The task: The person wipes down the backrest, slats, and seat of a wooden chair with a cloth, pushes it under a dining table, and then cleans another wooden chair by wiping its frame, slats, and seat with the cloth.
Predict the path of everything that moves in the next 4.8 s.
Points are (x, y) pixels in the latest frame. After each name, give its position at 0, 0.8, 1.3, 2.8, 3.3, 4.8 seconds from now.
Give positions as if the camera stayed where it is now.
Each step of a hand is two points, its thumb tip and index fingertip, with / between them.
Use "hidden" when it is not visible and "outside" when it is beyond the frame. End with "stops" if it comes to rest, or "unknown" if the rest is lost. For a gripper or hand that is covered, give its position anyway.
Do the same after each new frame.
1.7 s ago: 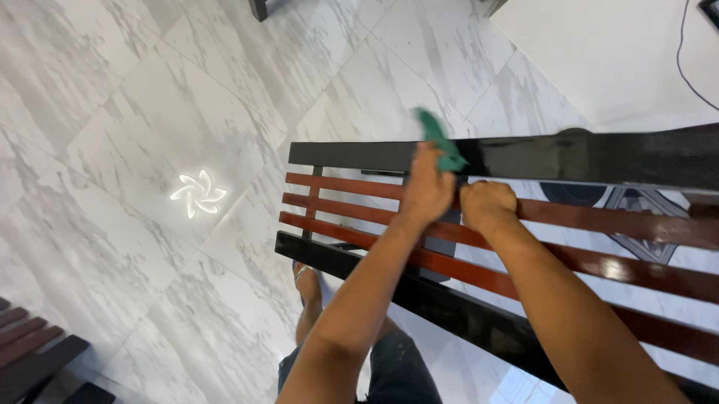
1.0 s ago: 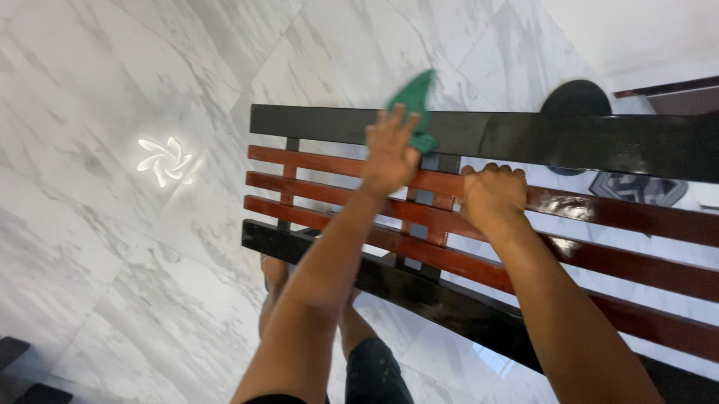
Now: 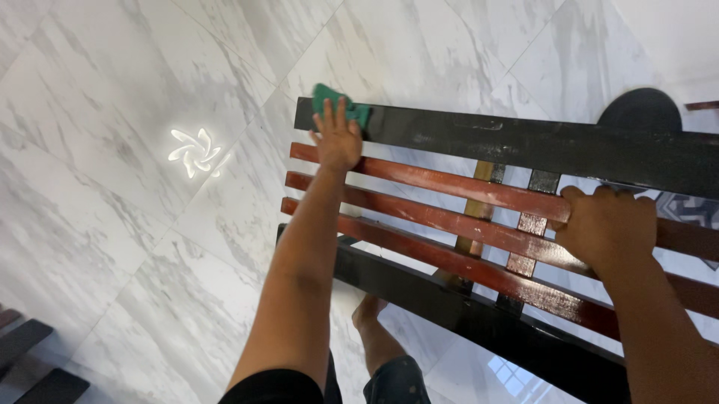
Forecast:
green cleaning cloth: (339, 107) (303, 111) (306, 109) (325, 163) (277, 164) (389, 184)
black wooden chair with red slats: (519, 242) (521, 240) (519, 239) (441, 216) (441, 219) (428, 212)
left hand: (357, 119)/(346, 93) (319, 112)/(299, 99) (324, 110)/(304, 94) (351, 187)/(342, 165) (298, 186)/(287, 166) (391, 226)/(396, 191)
right hand: (555, 220)/(569, 205) (556, 224)/(567, 205) (559, 226)/(569, 204) (470, 179)/(476, 167) (463, 195)/(474, 167) (459, 175)/(464, 162)

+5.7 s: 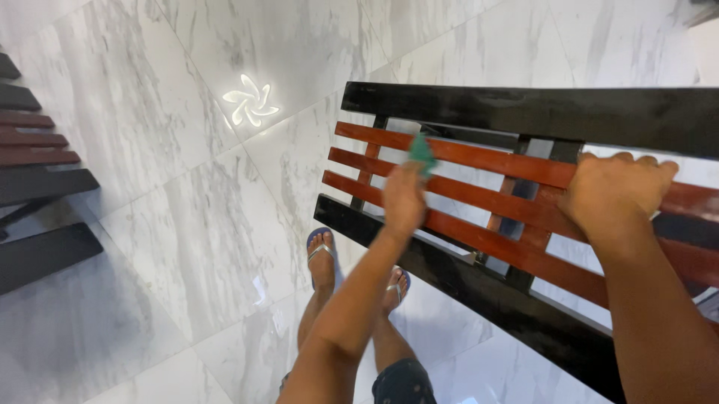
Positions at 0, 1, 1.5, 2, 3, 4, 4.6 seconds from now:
green cleaning cloth: (420, 157) (361, 141) (412, 150) (372, 126) (520, 200) (329, 159) (373, 180)
black wooden chair with red slats: (534, 213) (557, 220) (550, 218) (554, 222) (556, 214) (549, 213) (539, 208)
left hand: (420, 181)/(419, 164) (367, 158)/(363, 143) (410, 172)/(404, 155) (366, 132)/(364, 125) (513, 215)/(516, 204) (341, 175)/(333, 164) (385, 199)/(383, 184)
right hand: (570, 199)/(595, 183) (592, 208)/(616, 180) (587, 211)/(610, 189) (590, 221)/(616, 198) (583, 191)/(599, 181) (577, 204)/(611, 189) (565, 199)/(599, 184)

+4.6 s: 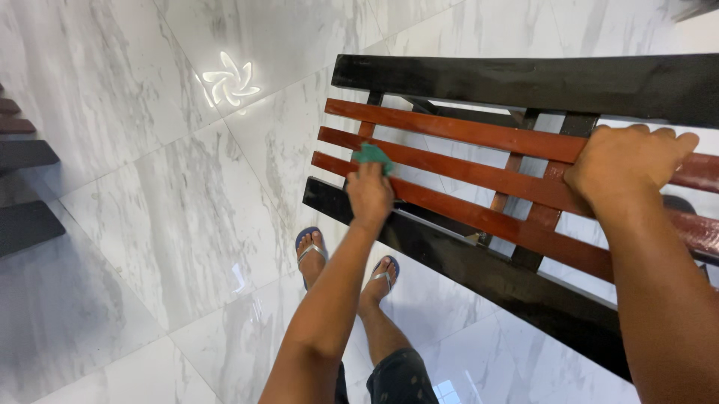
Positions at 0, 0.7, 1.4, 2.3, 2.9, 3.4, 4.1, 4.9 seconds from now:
green cleaning cloth: (373, 159) (440, 193) (420, 193) (488, 219) (450, 204) (389, 195) (317, 172) (356, 187)
left hand: (385, 180)/(384, 163) (433, 223)/(437, 188) (401, 210)/(422, 192) (508, 243)/(508, 206) (461, 224)/(457, 193) (407, 208)/(390, 187) (335, 173)/(318, 162) (374, 206)/(365, 174)
right hand: (573, 181)/(609, 167) (603, 168)/(613, 154) (565, 229)/(584, 184) (591, 205)/(595, 189) (578, 202)/(582, 188) (573, 211)/(581, 194) (588, 214)/(597, 199) (584, 214)/(598, 196)

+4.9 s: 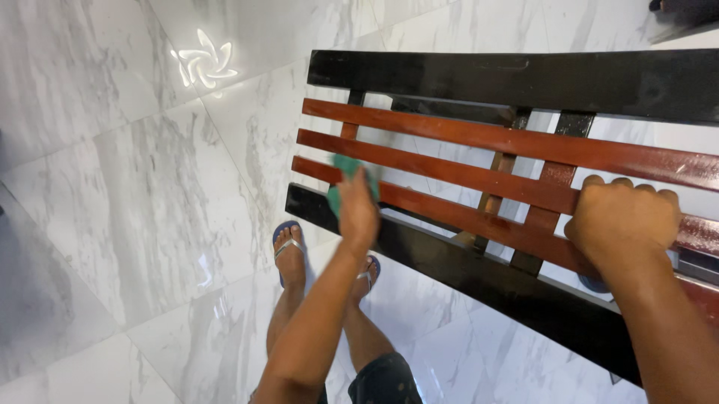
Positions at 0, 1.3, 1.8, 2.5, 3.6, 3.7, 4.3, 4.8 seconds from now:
green cleaning cloth: (349, 180) (378, 216) (325, 199) (387, 62) (315, 369) (317, 393) outside outside
black wooden chair with red slats: (545, 194) (549, 191) (548, 185) (464, 191) (421, 355) (424, 370) outside outside
left hand: (367, 200)/(360, 167) (410, 231)/(402, 211) (351, 222)/(344, 204) (441, 138)/(422, 46) outside/(353, 359) outside/(352, 386) outside outside
right hand: (585, 223)/(600, 205) (586, 221)/(605, 206) (583, 214)/(596, 200) (444, 189)/(454, 180) (428, 358)/(429, 348) (421, 368)/(422, 357) outside/(391, 395) outside

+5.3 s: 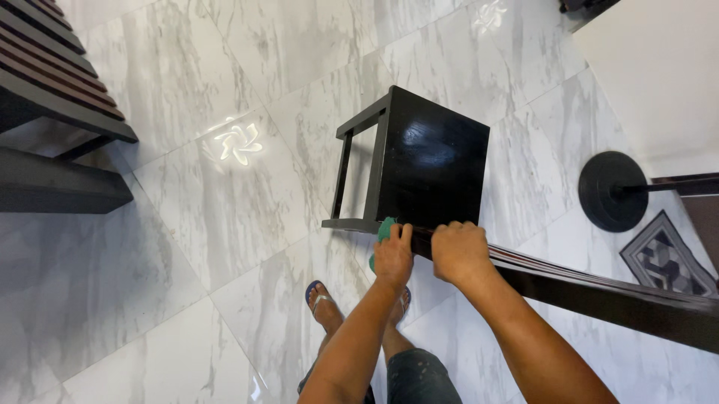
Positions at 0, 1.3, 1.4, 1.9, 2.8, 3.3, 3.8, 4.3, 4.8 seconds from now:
green cleaning cloth: (384, 233) (409, 190) (409, 168) (410, 169) (417, 147) (421, 101) (378, 114) (375, 122) (342, 210)
black wooden chair with red slats: (438, 213) (459, 206) (457, 205) (452, 206) (460, 203) (461, 203) (446, 198) stops
left hand: (407, 247)/(409, 230) (424, 194)/(409, 176) (421, 163)/(405, 149) (424, 171)/(410, 153) (431, 155)/(419, 135) (419, 104)/(414, 94) (380, 119)/(376, 107) (373, 128)/(368, 117) (342, 206)/(340, 197)
right hand: (444, 254)/(446, 241) (448, 252)/(450, 231) (444, 253)/(446, 232) (426, 245)/(435, 224) (445, 171)/(456, 176) (435, 165)/(458, 177) (433, 164)/(456, 177) (444, 166)/(464, 179) (443, 165)/(463, 174)

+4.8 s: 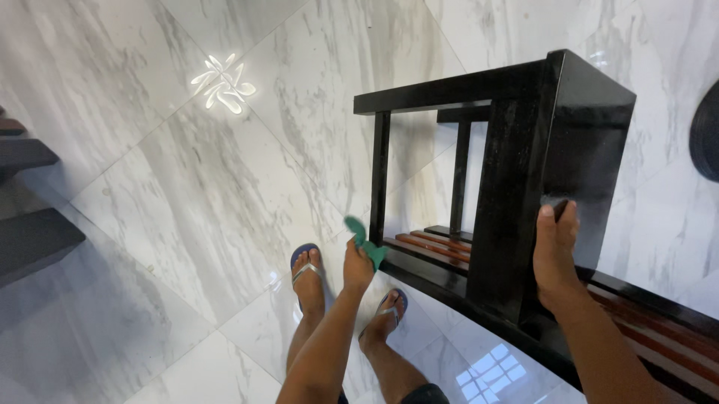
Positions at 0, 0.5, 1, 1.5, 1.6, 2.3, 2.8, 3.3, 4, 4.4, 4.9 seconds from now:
green cleaning cloth: (365, 241) (474, 275) (491, 263) (461, 253) (446, 257) (411, 368) (400, 402) outside outside outside outside
black wooden chair with red slats: (539, 258) (562, 255) (570, 277) (566, 296) (555, 300) (519, 332) (518, 374) (494, 387) outside outside outside
left hand: (365, 236)/(360, 220) (479, 310)/(475, 282) (509, 287)/(492, 255) (503, 206)/(464, 188) (487, 213)/(453, 192) (414, 331)/(393, 320) (405, 371)/(381, 358) outside/(376, 387) outside outside/(338, 389) outside/(349, 400)
right hand: (547, 205)/(571, 202) (546, 206)/(572, 203) (532, 206)/(563, 205) (501, 351)/(527, 300) (520, 394)/(537, 341) outside/(527, 376) outside outside outside outside outside

